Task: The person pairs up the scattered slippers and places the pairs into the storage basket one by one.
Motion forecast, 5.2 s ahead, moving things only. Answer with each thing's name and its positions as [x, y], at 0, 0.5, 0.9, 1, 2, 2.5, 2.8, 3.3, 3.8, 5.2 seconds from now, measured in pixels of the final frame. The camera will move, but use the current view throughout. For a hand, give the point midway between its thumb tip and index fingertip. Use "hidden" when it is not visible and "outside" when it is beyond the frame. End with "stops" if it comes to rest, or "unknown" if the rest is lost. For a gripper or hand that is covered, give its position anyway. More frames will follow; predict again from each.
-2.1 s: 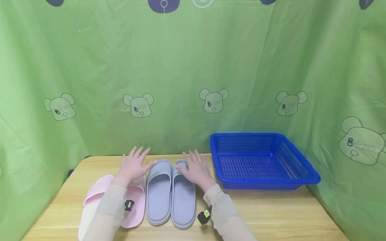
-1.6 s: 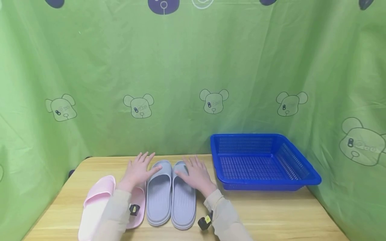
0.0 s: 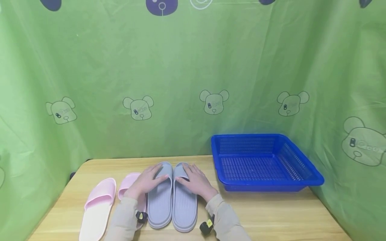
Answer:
grey-blue slipper: [160, 195] [160, 197] [161, 199] [161, 199] [161, 199] [160, 196] [160, 193] [157, 188] [154, 184] [152, 176]
grey-blue slipper: [185, 197] [185, 199] [186, 201] [186, 201] [187, 201] [189, 196] [189, 192] [189, 185] [190, 179] [195, 165]
left hand: [175, 168] [175, 169] [176, 172] [176, 172] [176, 173] [174, 169] [171, 166] [165, 163] [158, 160] [150, 158]
right hand: [190, 169] [189, 169] [189, 171] [189, 171] [190, 170] [191, 167] [193, 164] [197, 159] [200, 153] [215, 145]

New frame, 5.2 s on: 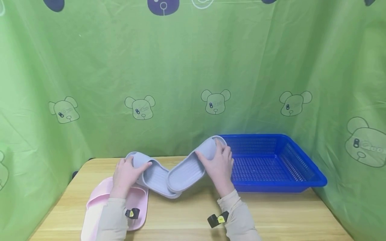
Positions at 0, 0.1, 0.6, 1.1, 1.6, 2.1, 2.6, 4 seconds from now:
grey-blue slipper: [153, 175] [154, 175] [155, 172] [156, 169] [159, 168] [159, 168] [157, 168] [154, 169]
grey-blue slipper: [196, 165] [195, 164] [197, 162] [197, 160] [197, 159] [194, 159] [190, 160] [185, 163]
right hand: [216, 144] [216, 144] [216, 144] [217, 142] [217, 142] [214, 143] [211, 145] [207, 149]

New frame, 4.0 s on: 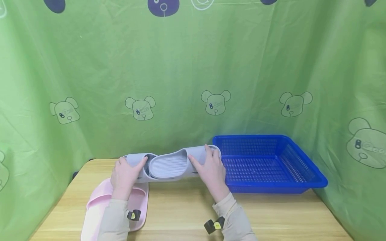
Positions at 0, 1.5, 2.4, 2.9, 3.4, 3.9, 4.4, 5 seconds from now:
grey-blue slipper: [185, 163] [175, 165] [175, 165] [176, 167] [173, 168] [172, 168] [170, 169] [168, 169]
right hand: [207, 150] [197, 162] [195, 162] [193, 164] [191, 165] [188, 165] [186, 167] [185, 167]

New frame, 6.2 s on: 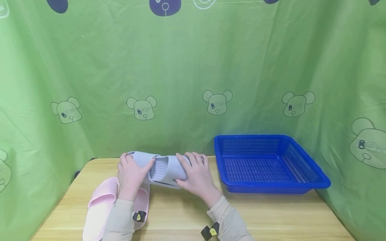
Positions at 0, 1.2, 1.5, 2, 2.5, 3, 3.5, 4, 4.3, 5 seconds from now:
grey-blue slipper: [157, 169] [159, 169] [161, 169] [165, 166] [169, 163] [174, 158] [181, 154] [185, 150] [187, 149] [195, 145]
grey-blue slipper: [169, 169] [170, 169] [173, 168] [179, 166] [183, 163] [191, 159] [198, 155] [204, 152] [206, 151] [214, 148]
left hand: [153, 157] [155, 157] [157, 156] [157, 154] [156, 152] [158, 153] [163, 154] [169, 156] [172, 157] [178, 160]
right hand: [186, 166] [186, 167] [189, 166] [194, 163] [198, 160] [206, 156] [213, 153] [218, 151] [220, 150] unknown

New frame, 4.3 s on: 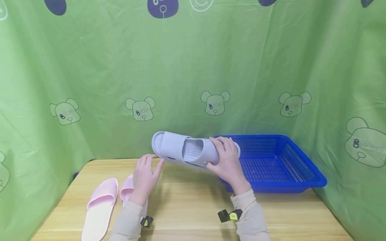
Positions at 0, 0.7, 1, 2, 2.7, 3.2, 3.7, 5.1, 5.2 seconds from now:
grey-blue slipper: [186, 149] [193, 145] [197, 144] [211, 140] [222, 141] [229, 141] [231, 141] [242, 142] [243, 142]
grey-blue slipper: [204, 151] [212, 148] [216, 147] [233, 145] [244, 144] [251, 145] [254, 145] [266, 145] [267, 145]
left hand: [170, 157] [177, 161] [182, 163] [192, 167] [202, 171] [211, 172] [222, 175] unknown

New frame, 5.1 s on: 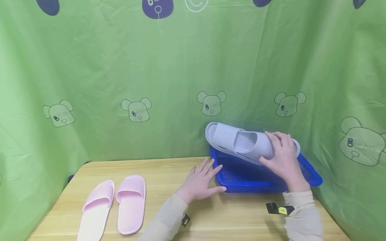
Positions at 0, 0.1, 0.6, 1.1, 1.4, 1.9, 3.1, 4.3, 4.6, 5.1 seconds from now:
grey-blue slipper: [238, 143] [239, 143] [243, 143] [245, 145] [247, 146] [248, 148] [247, 156] stops
right hand: [271, 144] [273, 144] [274, 142] [274, 142] [276, 141] [274, 141] [268, 145] [268, 142] [268, 142] [260, 138]

